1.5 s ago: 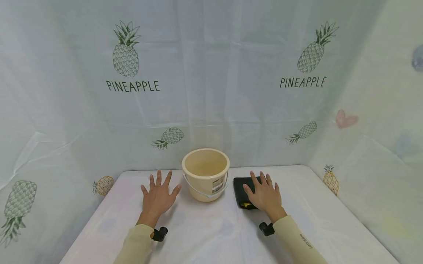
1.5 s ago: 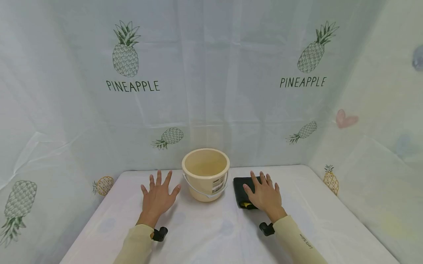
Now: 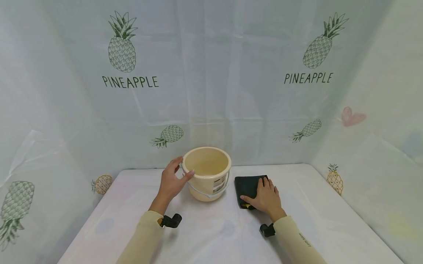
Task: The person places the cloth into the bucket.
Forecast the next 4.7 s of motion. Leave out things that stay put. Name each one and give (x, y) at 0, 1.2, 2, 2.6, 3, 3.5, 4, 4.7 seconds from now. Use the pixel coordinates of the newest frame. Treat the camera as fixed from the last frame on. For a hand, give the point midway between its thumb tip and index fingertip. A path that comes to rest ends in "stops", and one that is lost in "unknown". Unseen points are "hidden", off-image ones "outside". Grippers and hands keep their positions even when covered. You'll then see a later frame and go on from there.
dark gray and yellow cloth: (251, 191) (251, 193) (253, 188) (254, 171) (254, 162) (255, 156) (252, 153) (231, 150)
right hand: (254, 190) (259, 199) (261, 190) (260, 172) (259, 164) (259, 157) (256, 154) (235, 152)

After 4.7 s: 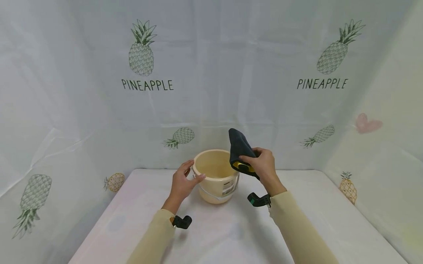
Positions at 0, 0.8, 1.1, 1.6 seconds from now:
dark gray and yellow cloth: (243, 153) (218, 151) (216, 151) (210, 168)
right hand: (246, 155) (221, 153) stops

